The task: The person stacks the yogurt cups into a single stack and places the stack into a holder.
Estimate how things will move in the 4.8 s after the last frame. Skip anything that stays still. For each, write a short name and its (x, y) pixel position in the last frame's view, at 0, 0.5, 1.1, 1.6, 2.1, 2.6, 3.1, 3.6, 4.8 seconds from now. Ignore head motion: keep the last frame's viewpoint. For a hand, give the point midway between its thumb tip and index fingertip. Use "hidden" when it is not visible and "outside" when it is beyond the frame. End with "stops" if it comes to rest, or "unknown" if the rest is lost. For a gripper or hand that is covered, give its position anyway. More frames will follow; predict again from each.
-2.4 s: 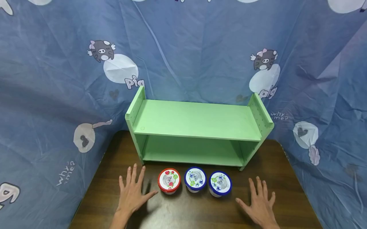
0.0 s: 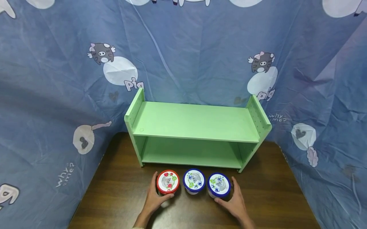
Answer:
yogurt cup with blue lid: (218, 186) (218, 186) (218, 186) (220, 184) (222, 179) (219, 175) (214, 171) (206, 170) (197, 174)
right hand: (220, 184) (218, 183) (217, 183) (218, 182) (220, 176) (218, 172) (212, 168) (206, 168) (197, 171)

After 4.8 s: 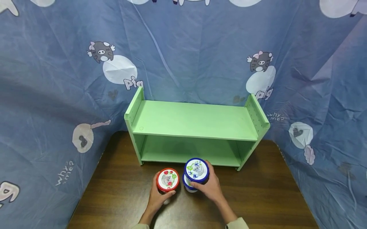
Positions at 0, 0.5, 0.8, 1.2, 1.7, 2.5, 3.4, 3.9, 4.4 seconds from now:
yogurt cup with red lid: (168, 181) (168, 181) (165, 180) (164, 176) (164, 170) (171, 158) (190, 157) (195, 159) (197, 160)
left hand: (167, 177) (166, 178) (164, 176) (163, 173) (163, 167) (169, 156) (187, 155) (192, 156) (193, 157)

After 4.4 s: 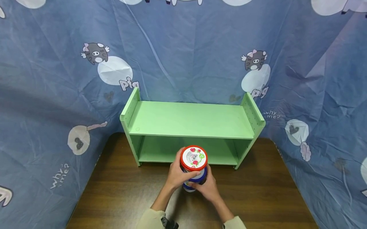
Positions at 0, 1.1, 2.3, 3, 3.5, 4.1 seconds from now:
left hand: (190, 157) (190, 157) (185, 166) (183, 172) (182, 175) (183, 178)
right hand: (194, 168) (195, 168) (220, 163) (234, 157) (244, 151) (249, 138)

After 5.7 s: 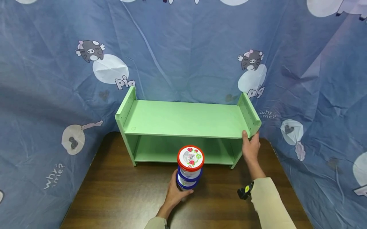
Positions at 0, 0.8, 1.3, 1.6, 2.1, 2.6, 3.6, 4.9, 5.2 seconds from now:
yogurt cup with red lid: (190, 161) (190, 161) (190, 162) (188, 161) (189, 158) (189, 153) (188, 133) (192, 97) (192, 90)
yogurt cup with blue lid: (189, 173) (189, 173) (189, 174) (187, 173) (187, 171) (187, 167) (187, 152) (193, 124) (193, 115)
yogurt cup with blue lid: (187, 181) (187, 181) (186, 182) (184, 182) (184, 180) (184, 178) (185, 165) (191, 140) (191, 133)
left hand: (184, 176) (185, 176) (184, 177) (183, 176) (182, 174) (182, 171) (183, 159) (188, 134) (188, 127)

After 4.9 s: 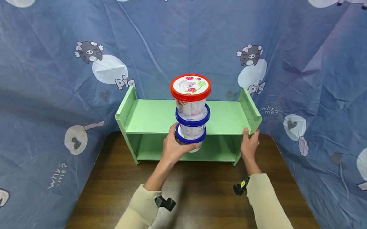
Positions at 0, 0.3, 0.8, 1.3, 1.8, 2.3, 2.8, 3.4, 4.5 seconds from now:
yogurt cup with red lid: (191, 95) (190, 87) (190, 76) (192, 70) (196, 72) stops
yogurt cup with blue lid: (192, 122) (193, 113) (192, 102) (192, 95) (195, 97) stops
yogurt cup with blue lid: (191, 138) (191, 131) (190, 121) (191, 113) stops
left hand: (188, 132) (188, 125) (187, 116) (188, 109) (190, 110) (190, 111) (190, 111) (187, 112) (184, 131)

